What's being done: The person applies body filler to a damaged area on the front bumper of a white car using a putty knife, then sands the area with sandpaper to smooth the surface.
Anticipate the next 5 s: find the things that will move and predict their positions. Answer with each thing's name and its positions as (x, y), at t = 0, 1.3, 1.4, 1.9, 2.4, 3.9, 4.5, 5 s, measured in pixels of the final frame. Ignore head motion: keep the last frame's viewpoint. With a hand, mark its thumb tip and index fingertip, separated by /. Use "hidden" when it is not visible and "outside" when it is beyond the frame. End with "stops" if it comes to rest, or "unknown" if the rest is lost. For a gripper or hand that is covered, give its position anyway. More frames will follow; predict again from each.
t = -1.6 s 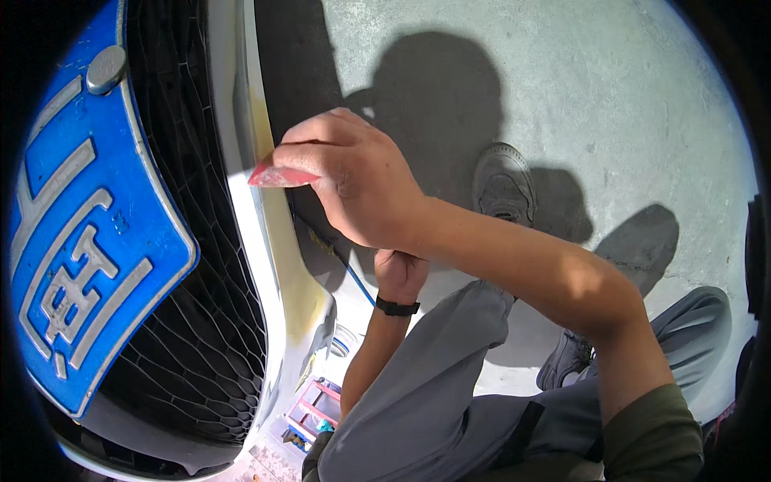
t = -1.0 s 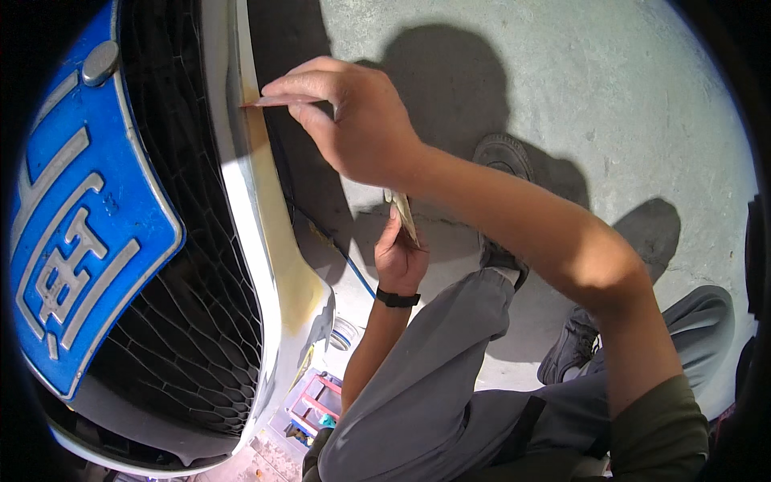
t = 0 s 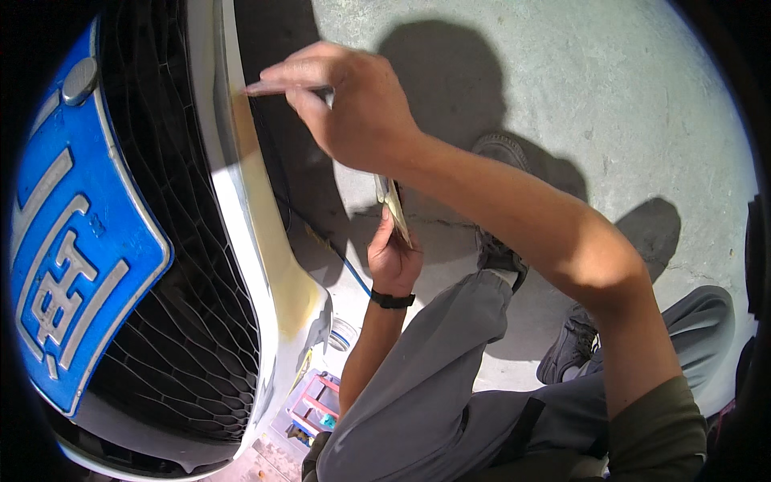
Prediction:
red plastic filler spreader: (284, 87) (311, 89) (300, 69) (301, 135) (273, 46) (394, 3) hidden hidden
metal putty blades with yellow filler: (393, 202) (395, 200) (394, 198) (406, 233) (393, 190) (405, 166) hidden hidden
left hand: (383, 216)/(390, 197) (386, 216)/(395, 193) (386, 216)/(395, 193) (387, 222)/(399, 207) (389, 221)/(394, 196) (387, 193)/(401, 176) unknown
right hand: (294, 89)/(269, 86) (311, 97)/(299, 80) (298, 71)/(293, 48) (295, 144)/(286, 129) (285, 56)/(265, 48) outside unknown

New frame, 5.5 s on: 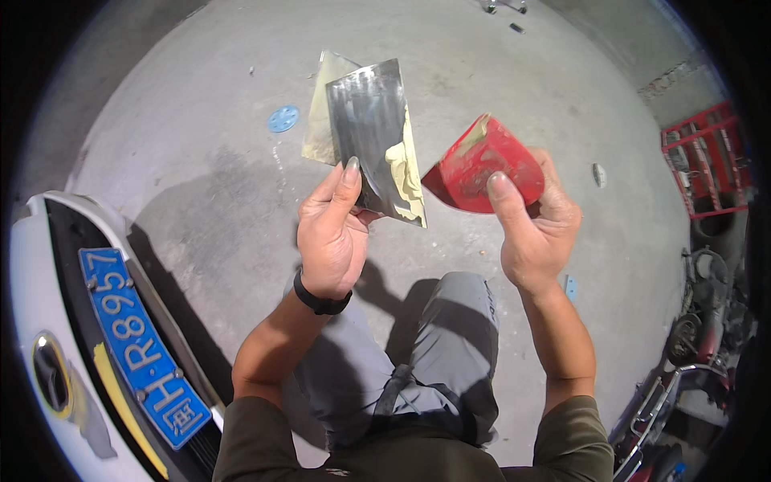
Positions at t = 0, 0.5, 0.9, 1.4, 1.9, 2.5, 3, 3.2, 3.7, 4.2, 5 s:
red plastic filler spreader: (484, 169) (344, 143) (312, 108) (227, 185) (166, 275) (175, 275) (183, 275) (186, 276) (151, 262) (147, 263) (137, 248)
metal putty blades with yellow filler: (367, 139) (257, 83) (258, 112) (227, 220) (283, 302) (277, 301) (278, 303) (279, 305) (277, 310) stops
left hand: (343, 170)/(371, 152) (249, 122)/(263, 105) (254, 134)/(263, 136) (224, 245)/(223, 251) (281, 335)/(280, 327) (274, 332)/(272, 324) (274, 335)/(273, 330) (274, 340)/(274, 333) (274, 345)/(274, 338) stops
right hand: (476, 195)/(470, 173) (354, 157)/(337, 128) (344, 108)/(304, 104) (222, 183)/(217, 192) (173, 274)/(139, 262) (188, 285)/(158, 299) (192, 289)/(157, 292) (184, 269)/(172, 263) (155, 265)/(147, 268) (153, 260)/(142, 265) (140, 245)/(136, 248)

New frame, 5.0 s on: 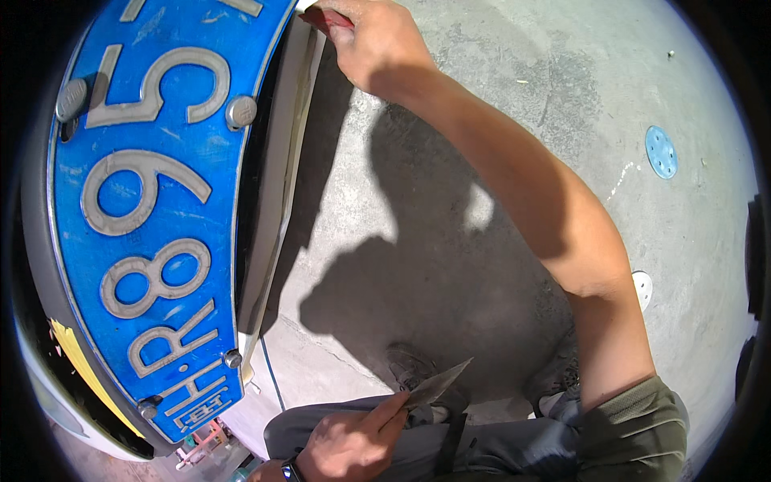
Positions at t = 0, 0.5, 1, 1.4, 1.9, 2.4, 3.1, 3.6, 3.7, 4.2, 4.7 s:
red plastic filler spreader: (326, 18) (294, 192) (341, 38) (327, 76) (305, 148) (289, 219) (333, 51) (335, 26) (334, 45) (307, 185) (347, 72)
metal putty blades with yellow filler: (436, 384) (436, 388) (435, 388) (430, 388) (425, 389) (433, 392) (423, 390) (420, 390) (419, 392) (422, 396) (430, 393)
left hand: (391, 432)/(401, 417) (393, 432)/(401, 418) (386, 434)/(398, 416) (396, 435)/(405, 412) (384, 432)/(391, 421) (386, 439)/(397, 424) (383, 428)/(391, 421) (378, 431)/(386, 422) (378, 431)/(387, 422) (382, 435)/(388, 428) (389, 433)/(397, 425)
right hand: (339, 19)/(325, 16) (312, 208)/(285, 196) (342, 40)/(325, 29) (334, 80)/(310, 70) (322, 77)/(298, 69) (310, 241)/(281, 231) (333, 62)/(319, 49) (338, 30)/(324, 18) (336, 50)/(320, 39) (309, 185)/(293, 179) (345, 82)/(333, 69)

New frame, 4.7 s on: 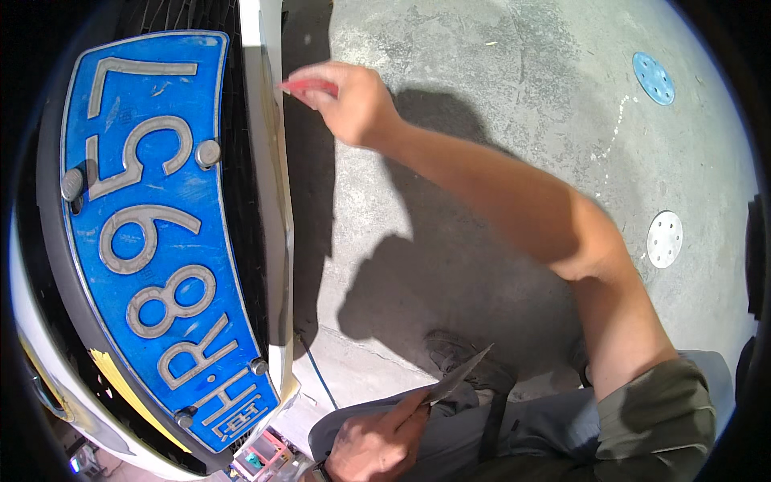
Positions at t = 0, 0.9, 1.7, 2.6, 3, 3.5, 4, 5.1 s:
red plastic filler spreader: (310, 87) (299, 111) (380, 251) (301, 76) (308, 148) (295, 85) (310, 198) (290, 38)
metal putty blades with yellow filler: (457, 377) (451, 380) (235, 331) (204, 431) (212, 436) (219, 443) (217, 444) (234, 447)
left hand: (420, 423)/(427, 414) (415, 423)/(421, 415) (256, 410)/(239, 374) (235, 474)/(207, 454) (235, 471)/(209, 456) (243, 471)/(221, 455) (249, 457)/(231, 461) (253, 468)/(236, 461)
right hand: (310, 96)/(295, 88) (299, 119)/(281, 109) (386, 267)/(360, 237) (299, 82)/(287, 75) (309, 144)/(295, 136) (294, 92)/(279, 85) (315, 191)/(295, 184) (292, 41)/(281, 31)

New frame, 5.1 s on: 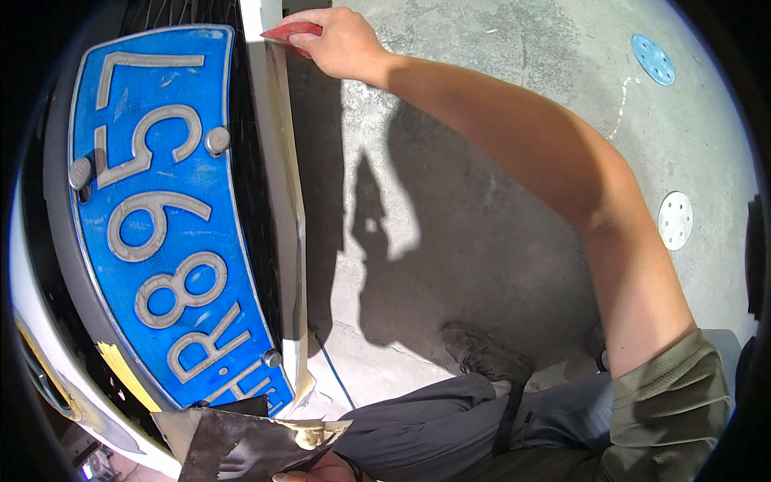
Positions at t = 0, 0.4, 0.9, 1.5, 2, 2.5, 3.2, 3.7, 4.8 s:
red plastic filler spreader: (293, 34) (311, 146) (347, 185) (441, 326) (362, 76) (283, 61) (385, 129) (469, 330) (285, 62)
metal putty blades with yellow filler: (247, 443) (245, 451) (320, 369) (353, 283) (398, 339) (392, 384) (387, 355) (366, 304) (387, 358)
left hand: (266, 464)/(250, 458) (271, 472)/(252, 473) (322, 438)/(324, 399) (340, 351)/(354, 315) (360, 388)/(374, 349) (355, 428)/(357, 395) (359, 404)/(370, 366) (341, 365)/(355, 326) (354, 408)/(362, 376)
right hand: (295, 36)/(283, 28) (309, 153)/(291, 144) (347, 195)/(341, 182) (469, 360)/(456, 353) (365, 71)/(347, 62) (294, 68)/(280, 69) (379, 147)/(366, 129) (486, 334)/(462, 346) (287, 72)/(297, 67)

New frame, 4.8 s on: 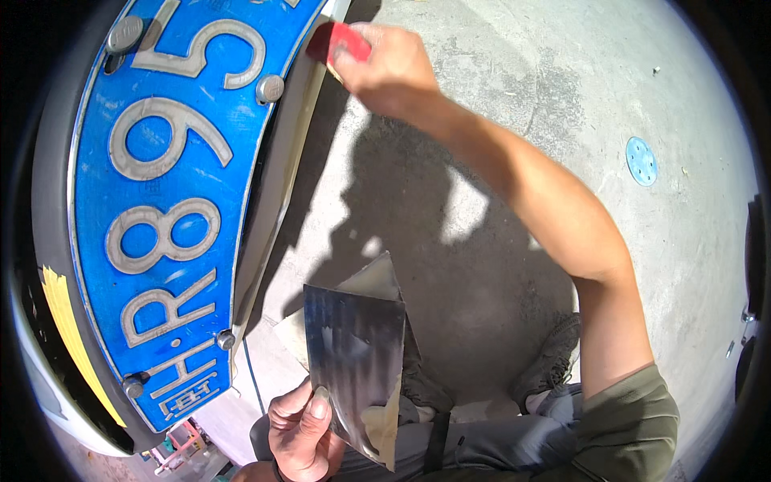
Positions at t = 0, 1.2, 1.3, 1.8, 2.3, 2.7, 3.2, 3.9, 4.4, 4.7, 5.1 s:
red plastic filler spreader: (339, 45) (429, 362) (452, 323) (347, 9) (397, 59) (355, 24) (328, 89) (306, 197) (366, 23) (329, 130) (351, 112)
metal putty blades with yellow filler: (354, 361) (346, 315) (331, 317) (338, 335) (321, 351) (291, 366) (288, 381) (290, 399) (291, 380) stops
left hand: (312, 408)/(325, 376) (309, 358)/(331, 336) (307, 360)/(322, 341) (305, 371)/(320, 342) (294, 388)/(307, 380) (285, 417)/(286, 398) (277, 428)/(288, 395) (282, 428)/(305, 421) (278, 425)/(288, 431) (287, 422)/(303, 414) (281, 425)/(296, 399)
right hand: (337, 55)/(344, 55) (451, 366)/(437, 377) (458, 307)/(448, 307) (354, 18)/(346, 5) (398, 48)/(396, 40) (357, 32)/(346, 16) (339, 96)/(312, 91) (314, 191)/(297, 188) (367, 25)/(369, 8) (326, 135)/(316, 119) (346, 116)/(338, 100)

